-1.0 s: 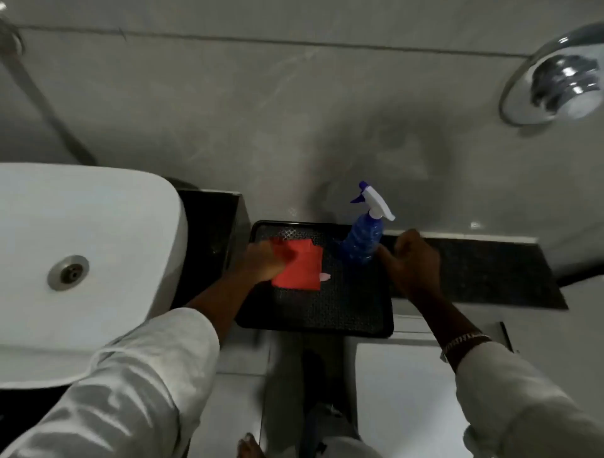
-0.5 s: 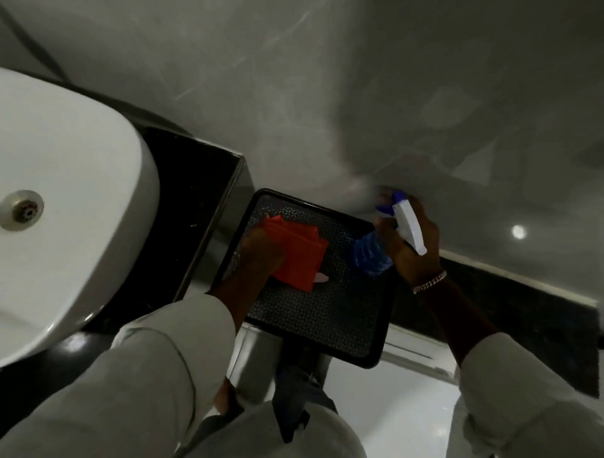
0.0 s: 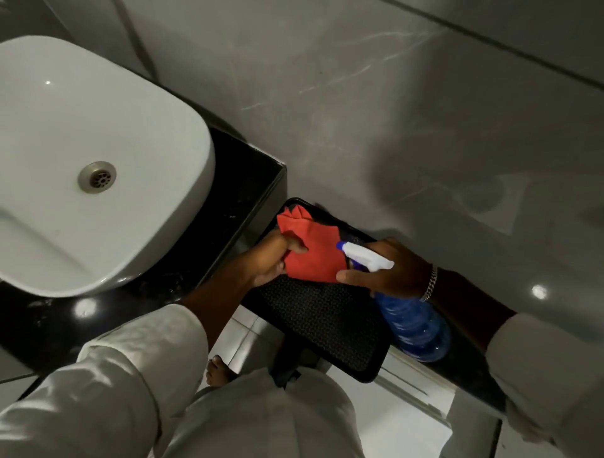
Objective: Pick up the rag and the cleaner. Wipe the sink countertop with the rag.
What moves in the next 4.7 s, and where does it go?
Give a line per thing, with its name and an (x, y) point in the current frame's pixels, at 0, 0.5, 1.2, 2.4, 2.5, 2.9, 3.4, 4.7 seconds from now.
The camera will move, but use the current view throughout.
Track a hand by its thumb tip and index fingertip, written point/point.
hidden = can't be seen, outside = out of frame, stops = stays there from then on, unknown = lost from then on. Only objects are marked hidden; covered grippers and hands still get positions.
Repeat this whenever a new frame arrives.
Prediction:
red rag: (311, 248) (297, 251) (300, 251) (238, 184) (238, 186) (235, 203) (221, 220) (183, 260)
blue spray bottle: (400, 304) (395, 301) (398, 257) (421, 246) stops
left hand: (308, 255)/(318, 240) (291, 264)/(296, 238) (298, 245)/(301, 233) (120, 239)/(104, 207) (118, 244)/(95, 203) (100, 252)/(77, 193) (89, 254)/(69, 188) (70, 255)/(60, 188)
right hand: (341, 275)/(343, 248) (330, 276)/(325, 261) (392, 252)/(422, 226) (240, 196)/(234, 176) (238, 205)/(234, 186) (232, 217)/(238, 193) (219, 232)/(231, 207) (166, 278)/(197, 246)

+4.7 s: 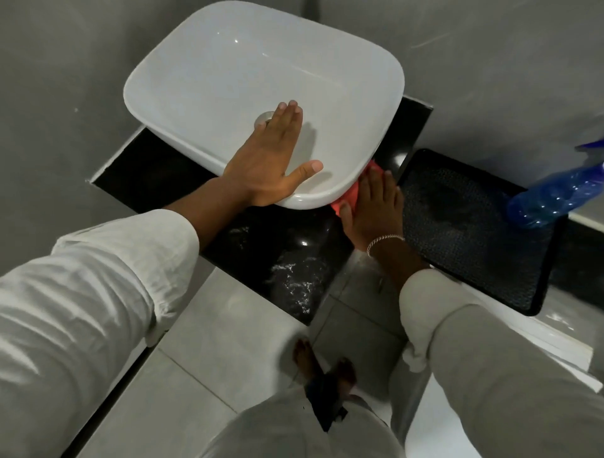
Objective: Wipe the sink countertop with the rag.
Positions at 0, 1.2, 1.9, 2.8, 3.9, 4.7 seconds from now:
red rag: (357, 192) (314, 240) (322, 226) (217, 220) (167, 181) (168, 203)
left hand: (316, 162)/(295, 109) (286, 176)/(281, 119) (244, 154)/(243, 99) (178, 129)/(187, 80) (180, 121)/(194, 72) (179, 119)/(196, 74)
right hand: (344, 208)/(365, 181) (300, 257)/(330, 235) (299, 229)/(337, 220) (197, 233)/(228, 219) (139, 186)/(171, 165) (149, 222)/(163, 195)

